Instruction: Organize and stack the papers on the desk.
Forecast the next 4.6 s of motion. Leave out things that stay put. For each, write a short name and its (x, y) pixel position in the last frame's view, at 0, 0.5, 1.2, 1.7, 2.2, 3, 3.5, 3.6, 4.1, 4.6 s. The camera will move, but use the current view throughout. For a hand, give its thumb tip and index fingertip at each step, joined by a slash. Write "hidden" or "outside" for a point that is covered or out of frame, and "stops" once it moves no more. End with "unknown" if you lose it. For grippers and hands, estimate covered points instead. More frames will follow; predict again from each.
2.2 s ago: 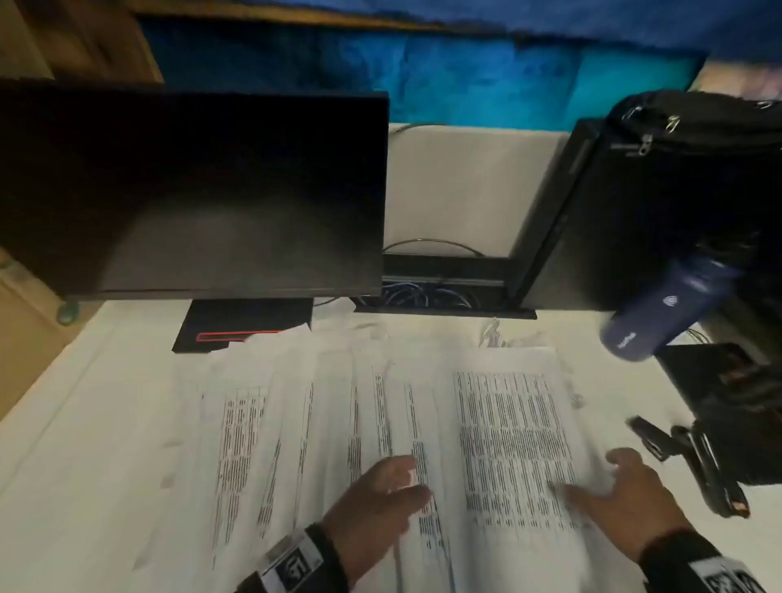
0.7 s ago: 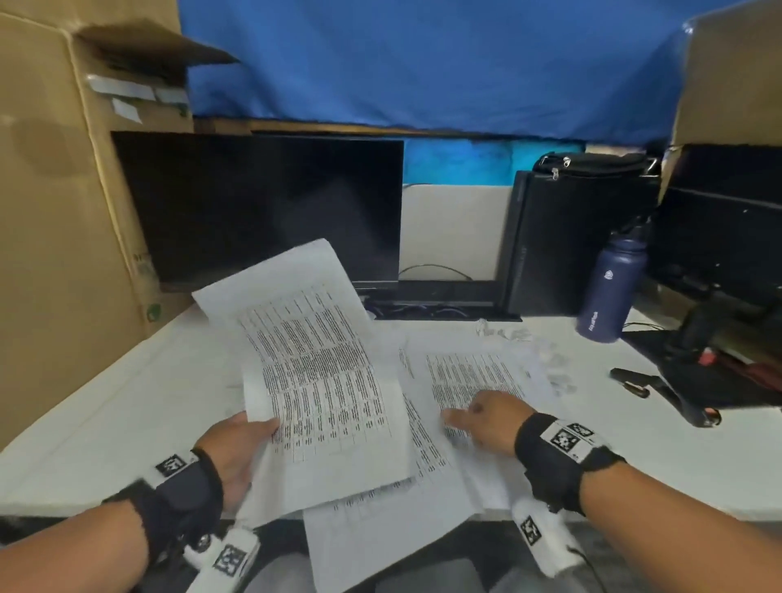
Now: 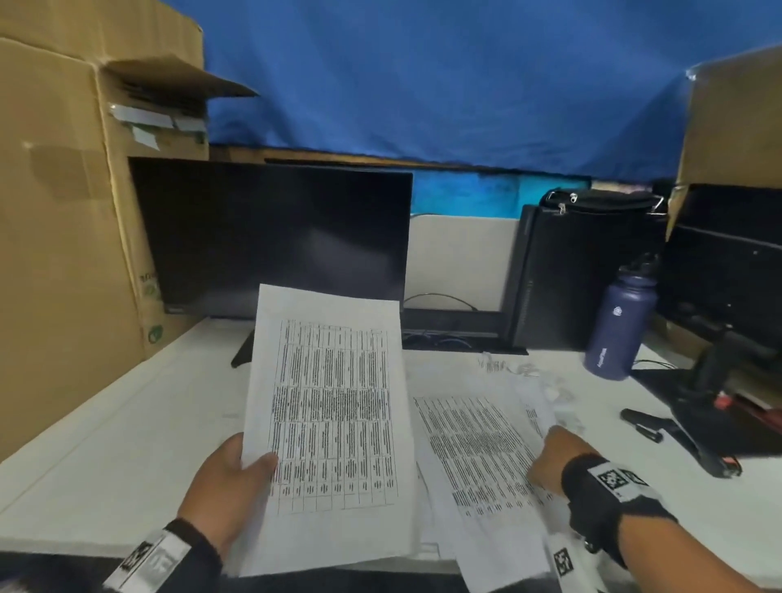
stack of printed papers: (332, 416) (327, 415) (517, 349) (658, 327) (627, 346) (582, 354) (412, 396) (398, 353) (377, 365) (383, 376)
bundle of printed sheets: (477, 459) (504, 381) hidden hidden hidden hidden hidden hidden hidden hidden
bundle of printed sheets: hidden hidden hidden (453, 432) (444, 432) (362, 352) hidden hidden hidden hidden
left hand: (274, 450)/(283, 443) (272, 447)/(281, 428) (424, 406)/(430, 377) (408, 445)/(365, 437) (403, 455)/(377, 438) (310, 400)/(311, 371) (340, 428)/(351, 402) (328, 391)/(339, 366) (292, 366)/(299, 338) (314, 407)/(324, 386)
right hand: (540, 471)/(548, 452) (562, 387)/(555, 384) (560, 411)/(581, 376) (702, 377)/(713, 387) (669, 386)/(677, 377) (616, 392)/(616, 369) (499, 399)/(468, 404) (494, 374)/(465, 367) (430, 336)/(428, 283) (451, 380)/(454, 359)

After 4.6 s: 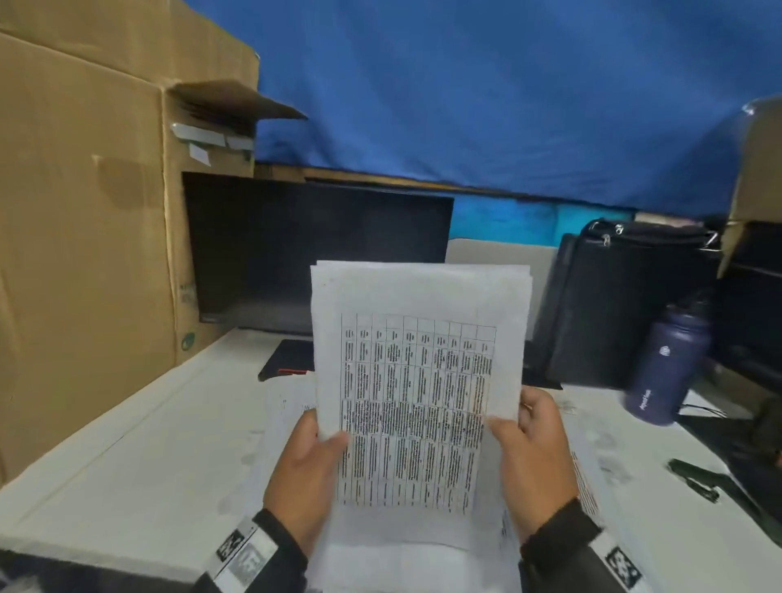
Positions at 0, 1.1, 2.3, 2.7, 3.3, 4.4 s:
stack of printed papers: (415, 403) (439, 391) (574, 379) (575, 400) (420, 387) (416, 403)
bundle of printed sheets: hidden hidden (393, 431) (356, 342) hidden hidden
left hand: (347, 432)/(358, 411) (354, 485)/(382, 458) (318, 438)/(321, 449) (273, 394)/(288, 390) (338, 423)/(348, 405) (339, 426)/(339, 387)
right hand: (493, 415)/(497, 393) (479, 447)/(483, 456) (582, 440)/(591, 421) (578, 447)/(583, 425) (502, 414)/(486, 401) (484, 340)/(498, 280)

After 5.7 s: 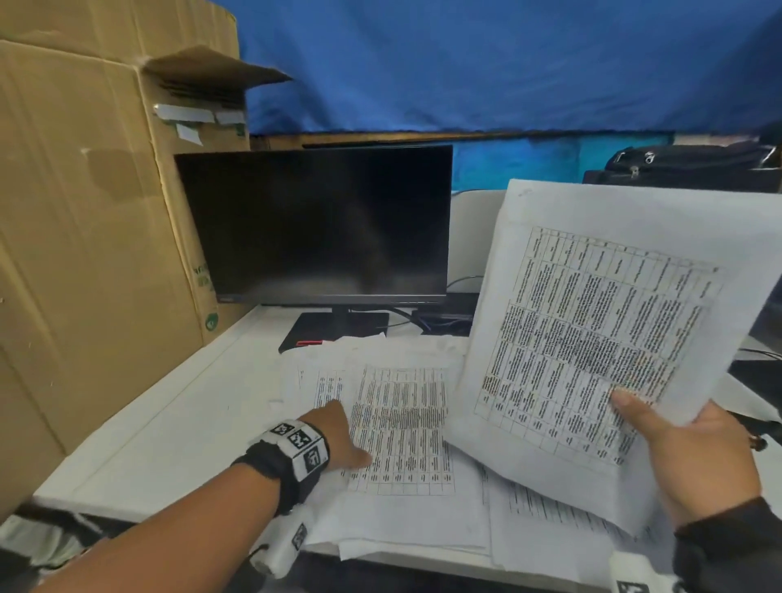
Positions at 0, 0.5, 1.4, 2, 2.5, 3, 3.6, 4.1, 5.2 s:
stack of printed papers: (593, 348) (623, 347) (522, 359) (396, 323) (400, 372) (399, 370) (403, 368) (285, 304) (316, 349)
bundle of printed sheets: (401, 434) (365, 433) (311, 278) hidden hidden hidden hidden hidden hidden
bundle of printed sheets: (556, 514) (556, 514) hidden hidden hidden hidden hidden (571, 457) (467, 316)
left hand: (370, 457)/(338, 421) (315, 442)/(303, 429) (267, 353)/(279, 319) (336, 380)/(326, 359) (311, 386)/(326, 371) (331, 423)/(347, 391) (352, 437)/(360, 423) (274, 381)/(276, 371) (318, 404)/(324, 390)
right hand: (615, 391)/(631, 372) (647, 390)/(662, 371) (533, 385)/(538, 359) (460, 365)/(464, 330) (487, 345)/(473, 316) (495, 289)/(523, 195) (481, 284)/(485, 225) (596, 446)/(626, 444) (525, 314)/(518, 302)

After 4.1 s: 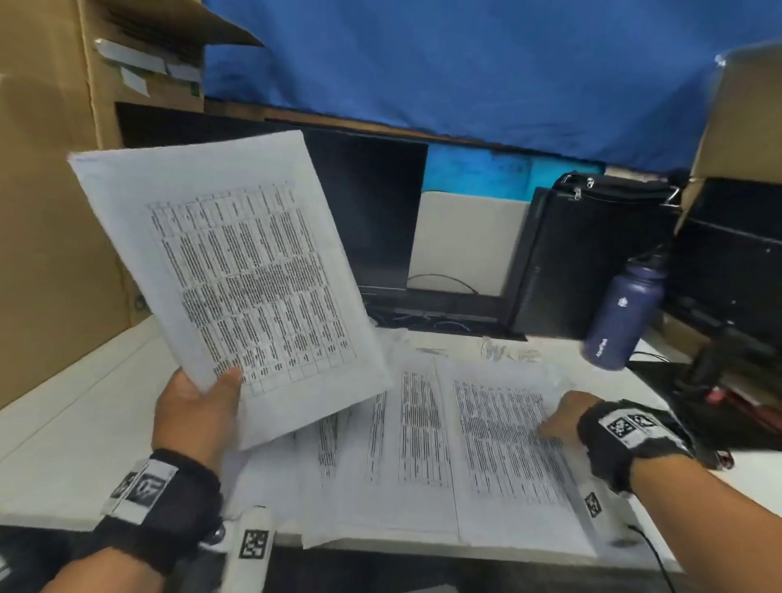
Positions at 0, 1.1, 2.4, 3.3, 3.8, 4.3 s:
stack of printed papers: (250, 284) (282, 334) (368, 338) (378, 346) (518, 318) (632, 307)
bundle of printed sheets: (511, 443) (440, 308) hidden hidden hidden hidden
bundle of printed sheets: hidden hidden hidden hidden (463, 481) (469, 445)
left hand: (234, 366)/(235, 355) (283, 391)/(288, 377) (285, 367)/(278, 348) (298, 425)/(313, 397) (355, 436)/(353, 434) (418, 456)/(375, 436)
right hand: (536, 431)/(559, 429) (497, 309)/(491, 298) (499, 307)/(462, 311) (443, 376)/(437, 355) (546, 361)/(557, 352) (651, 362)/(663, 353)

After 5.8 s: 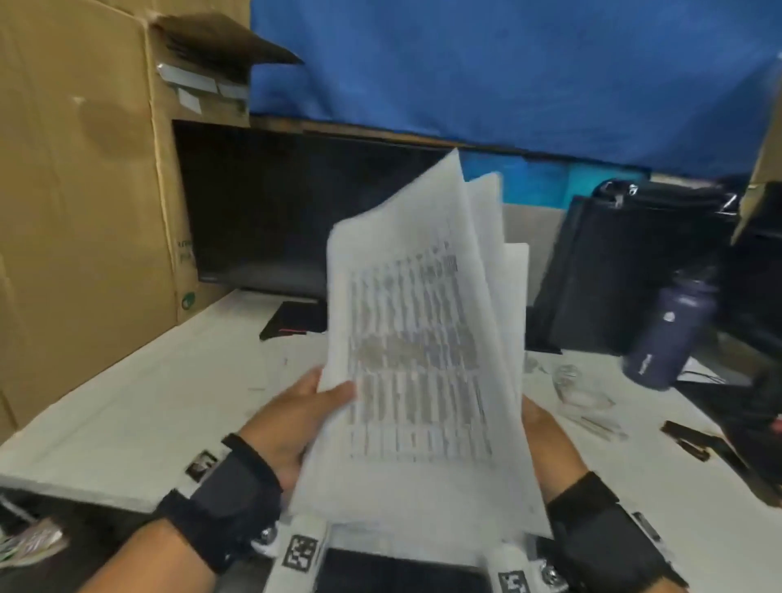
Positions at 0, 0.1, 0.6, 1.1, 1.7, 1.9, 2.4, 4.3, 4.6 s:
stack of printed papers: (422, 367) (413, 389) (410, 350) (400, 356) (408, 369) (408, 366) (568, 382) hidden hidden
left hand: (352, 391)/(359, 379) (353, 407)/(359, 400) (319, 378)/(318, 350) (318, 403)/(335, 382) (318, 437)/(335, 411) (323, 443)/(340, 412) (383, 450)/(362, 460) unknown
right hand: (478, 415)/(471, 417) (470, 413)/(461, 422) (479, 379)/(485, 327) (469, 375)/(458, 346) (489, 366)/(473, 326) (458, 397)/(449, 366) (598, 408)/(612, 377) unknown

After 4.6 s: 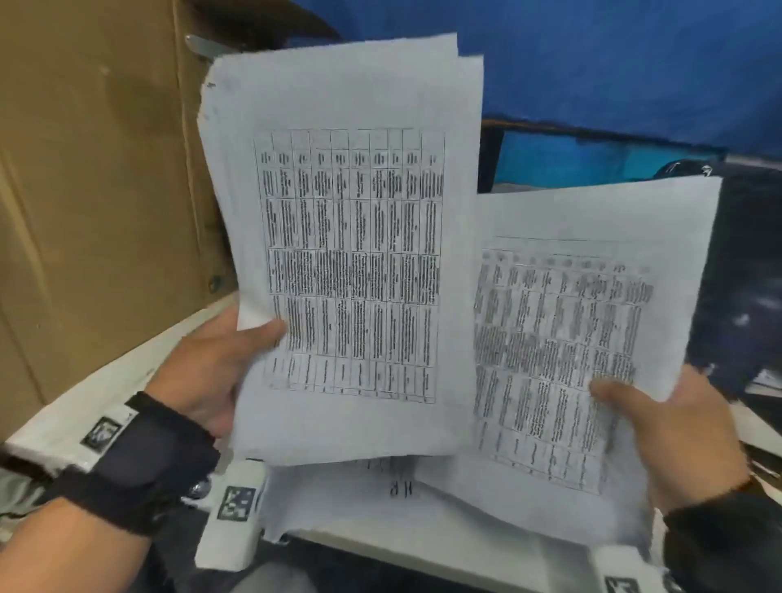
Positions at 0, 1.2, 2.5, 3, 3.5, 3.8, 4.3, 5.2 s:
stack of printed papers: hidden (421, 346) (458, 307) (445, 313) (451, 335) (432, 354) (443, 338) (442, 357)

